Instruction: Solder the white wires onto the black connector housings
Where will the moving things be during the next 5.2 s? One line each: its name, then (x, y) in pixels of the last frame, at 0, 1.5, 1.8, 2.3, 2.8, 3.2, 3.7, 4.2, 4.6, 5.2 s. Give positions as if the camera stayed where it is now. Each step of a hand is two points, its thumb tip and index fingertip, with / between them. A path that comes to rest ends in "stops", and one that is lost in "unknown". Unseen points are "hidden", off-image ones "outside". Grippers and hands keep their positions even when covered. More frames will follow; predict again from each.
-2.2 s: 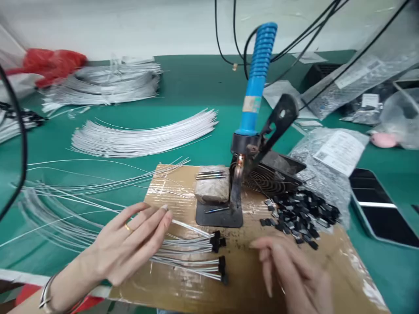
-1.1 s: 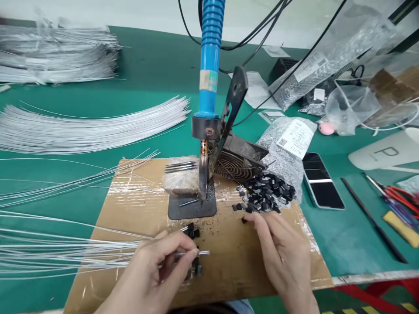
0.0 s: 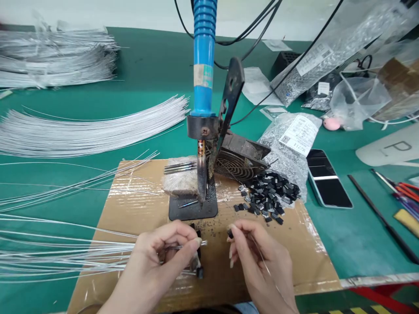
thin solder wire: (265, 264) (246, 272) (248, 269) (254, 264) (252, 265) (249, 264) (250, 263) (231, 234) (225, 234) (237, 253)
small bunch of white wires: (108, 244) (109, 244) (106, 244) (109, 245) (111, 254) (110, 253) (112, 250) (109, 237) (107, 227) (103, 219)
black connector housing: (230, 233) (205, 237) (207, 236) (213, 234) (208, 234) (206, 234) (207, 233) (209, 226) (206, 219) (205, 209)
left hand: (202, 241)/(198, 250) (197, 236)/(195, 245) (197, 236)/(194, 247) (198, 237)/(195, 249) (201, 236)/(199, 246) (201, 235)/(197, 245) (204, 233)/(198, 244) (201, 228)/(198, 237) (199, 219)/(197, 229) (196, 211)/(197, 219)
right hand: (234, 227)/(228, 235) (207, 236)/(205, 252) (213, 234)/(208, 241) (216, 229)/(210, 233) (212, 230)/(205, 231) (209, 230)/(202, 227) (210, 230)/(203, 225) (237, 224)/(228, 206) (232, 224)/(232, 248) (218, 223)/(221, 240)

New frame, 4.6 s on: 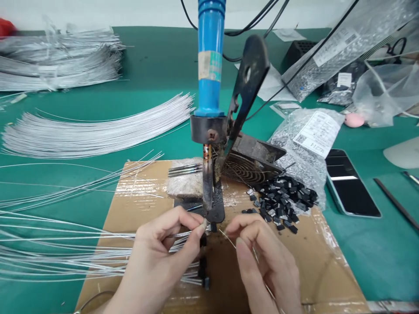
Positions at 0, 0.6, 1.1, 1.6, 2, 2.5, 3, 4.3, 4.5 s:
thin solder wire: (233, 245) (248, 270) (248, 267) (248, 267) (248, 268) (245, 268) stops
small bunch of white wires: (108, 235) (103, 228) (103, 226) (100, 225) (99, 225) (100, 224) (98, 223) (94, 223) (94, 223)
black connector housing: (213, 227) (211, 217) stops
left hand: (205, 226)/(203, 238) (202, 219)/(202, 228) stops
right hand: (242, 234)/(242, 262) (225, 233)/(230, 253) (225, 229)/(229, 251) (226, 228)/(229, 251) (225, 230)/(228, 252) (223, 231)/(226, 251) (223, 231)/(225, 252) (224, 232)/(221, 249) (224, 233)/(221, 250)

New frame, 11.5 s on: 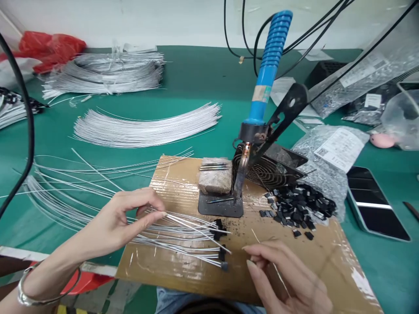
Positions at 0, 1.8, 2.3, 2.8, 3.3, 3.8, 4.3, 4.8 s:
thin solder wire: hidden hidden (269, 271) (261, 270) (289, 270) (315, 269) (319, 266) (300, 255)
small bunch of white wires: (121, 189) hidden (130, 208) (144, 212) (157, 208) (156, 207) (158, 206) (159, 204)
black connector housing: hidden hidden hidden hidden (276, 212) (275, 214) (274, 211) (260, 223)

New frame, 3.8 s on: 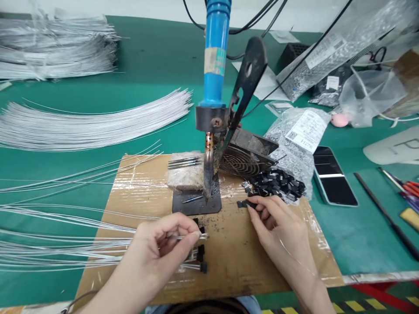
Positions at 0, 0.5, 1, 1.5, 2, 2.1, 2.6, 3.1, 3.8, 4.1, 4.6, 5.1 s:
thin solder wire: (288, 252) (292, 249) (274, 247) (255, 256) (252, 256) (252, 257) (233, 230) (245, 254) (248, 250) stops
small bunch of white wires: (108, 227) (108, 225) (109, 223) (110, 221) (112, 221) (112, 221) (110, 217) (108, 214) (108, 208) (109, 205) (108, 204) (105, 204)
black connector housing: (251, 204) (250, 202) (235, 221) (210, 228) (208, 229) (208, 229) (211, 223) (209, 214) (210, 203) stops
left hand: (202, 233)/(197, 247) (201, 231)/(195, 246) (201, 230)/(195, 245) (201, 232)/(198, 243) (205, 229)/(201, 241) (205, 228)/(200, 240) (206, 224)/(202, 233) (203, 213)/(200, 222) (204, 204)/(201, 212) (204, 202)/(203, 208) (204, 202)/(203, 210) (203, 204)/(202, 212)
right hand: (251, 206)/(248, 203) (255, 207)/(255, 204) (237, 219)/(234, 220) (212, 226)/(209, 226) (210, 226)/(206, 229) (210, 226)/(206, 230) (243, 224)/(232, 209) (231, 223)/(232, 241) (224, 219)/(230, 237) stops

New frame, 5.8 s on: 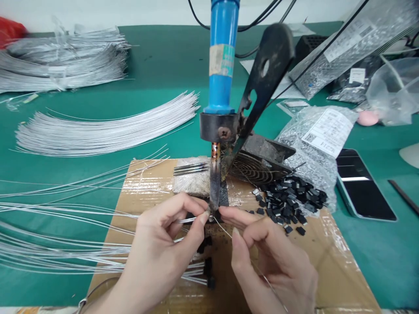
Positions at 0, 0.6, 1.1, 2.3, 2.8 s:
thin solder wire: (263, 277) (262, 277) (262, 277) (251, 275) (251, 274)
right hand: (233, 234)/(240, 257) (232, 232)/(237, 257) (232, 232)/(238, 255) (232, 236)/(234, 256) (231, 236)/(233, 253)

